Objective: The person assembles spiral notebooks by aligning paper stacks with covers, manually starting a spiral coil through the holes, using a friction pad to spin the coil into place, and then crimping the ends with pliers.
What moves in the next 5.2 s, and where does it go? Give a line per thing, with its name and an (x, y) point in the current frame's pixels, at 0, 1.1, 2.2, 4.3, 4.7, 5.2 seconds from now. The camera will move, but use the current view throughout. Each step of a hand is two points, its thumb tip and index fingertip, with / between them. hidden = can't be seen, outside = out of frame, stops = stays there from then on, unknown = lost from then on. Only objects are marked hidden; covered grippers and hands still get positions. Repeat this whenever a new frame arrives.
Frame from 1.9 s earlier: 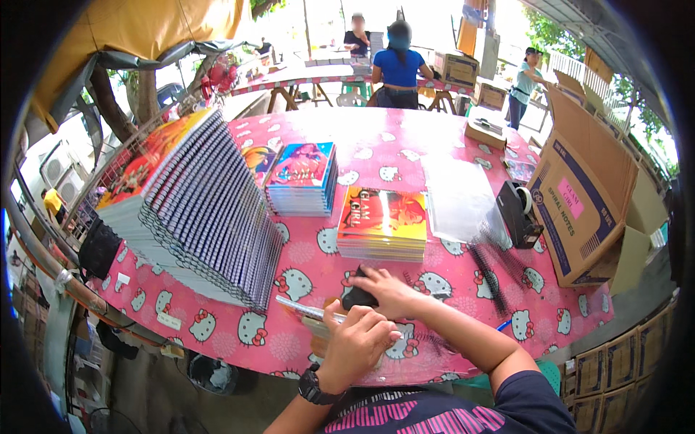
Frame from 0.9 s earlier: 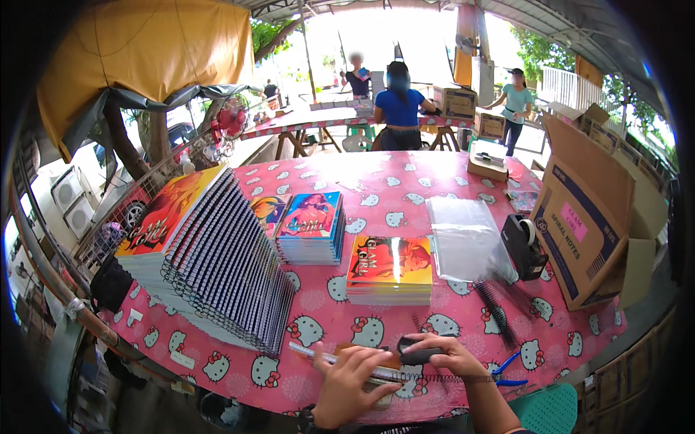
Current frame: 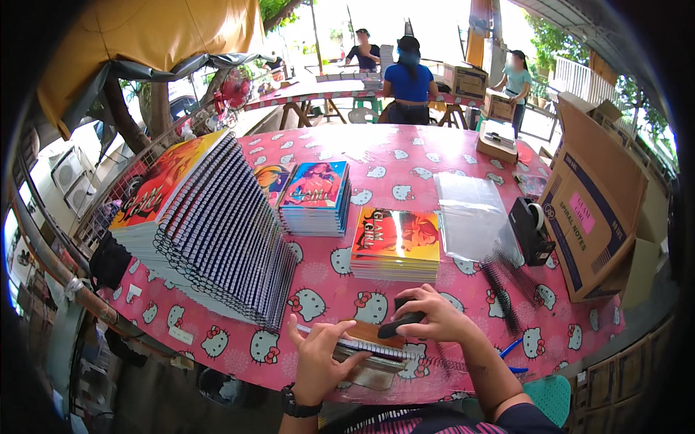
black friction pad: (402, 318) (364, 313) (358, 316) stops
orange Glam Girl notebook: (356, 346) (356, 344) (370, 350) (169, 179) (169, 183) (169, 173)
black spiral coil: (418, 357) (380, 347) (384, 343) (210, 177) (202, 184) hidden
left hand: (368, 356)/(353, 324) (297, 330)/(299, 318) (328, 332)/(327, 318) (109, 200)/(118, 192) (102, 210)/(120, 199) (136, 339)/(148, 319)
right hand: (407, 348)/(394, 333) (364, 333)/(355, 323) (367, 320)/(359, 298) (227, 125)/(220, 133) (230, 121)/(221, 129) (403, 213)/(403, 204)

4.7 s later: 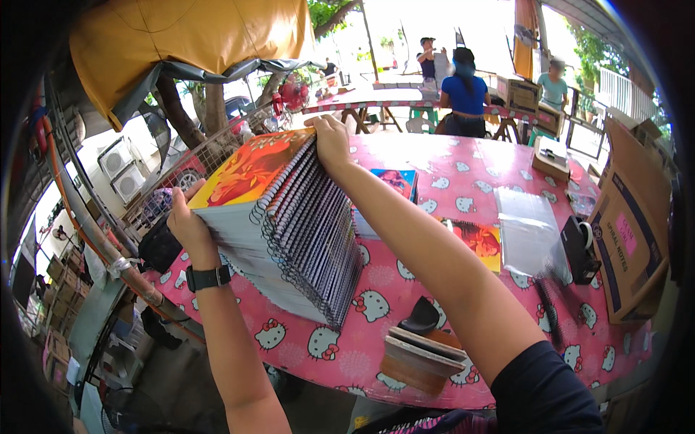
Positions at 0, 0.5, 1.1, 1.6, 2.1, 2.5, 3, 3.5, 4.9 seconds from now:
black friction pad: (420, 317) (420, 317) (420, 317) (420, 317) (420, 317) (420, 317) (420, 317) (420, 317) (488, 332)
orange Glam Girl notebook: (478, 243) (465, 243) (450, 271) (436, 331) (422, 341) (411, 340) (410, 337) (403, 339) (417, 347)
black spiral coil: hidden (491, 341) (491, 341) (491, 341) (489, 318) (495, 342) (495, 354) (501, 367) (489, 372)
left hand: (174, 189)/(194, 181) (203, 319)/(220, 300) (409, 291)/(380, 261) (392, 323)/(389, 302) (376, 315)/(372, 298) (473, 369)/(467, 337) (474, 357)/(471, 334) (471, 365)/(471, 356) (441, 365)/(439, 318)
right hand: (317, 117)/(306, 124) (469, 220)/(469, 211) (496, 277)/(499, 253) (463, 371)/(468, 351) (488, 320)/(491, 306) (498, 346)/(490, 334) (485, 363)/(484, 351) (470, 333)/(464, 311) (481, 355)/(472, 337)

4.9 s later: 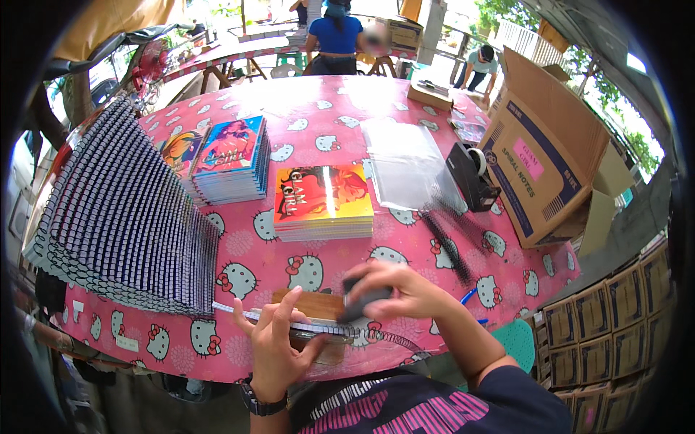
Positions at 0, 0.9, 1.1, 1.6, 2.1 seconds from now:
black friction pad: (364, 297) (296, 295) (290, 286) (266, 305) (249, 287)
black spiral coil: (386, 337) (316, 341) (312, 335) (270, 346) (275, 330)
left hand: (326, 338)/(299, 289) (269, 325)/(206, 289) (247, 309)/(224, 285) (247, 306)/(230, 283) (244, 305)/(228, 282)
right hand: (367, 322)/(351, 300) (319, 302)/(304, 289) (305, 296)/(298, 277) (293, 297)/(279, 293) (260, 292)/(258, 279)

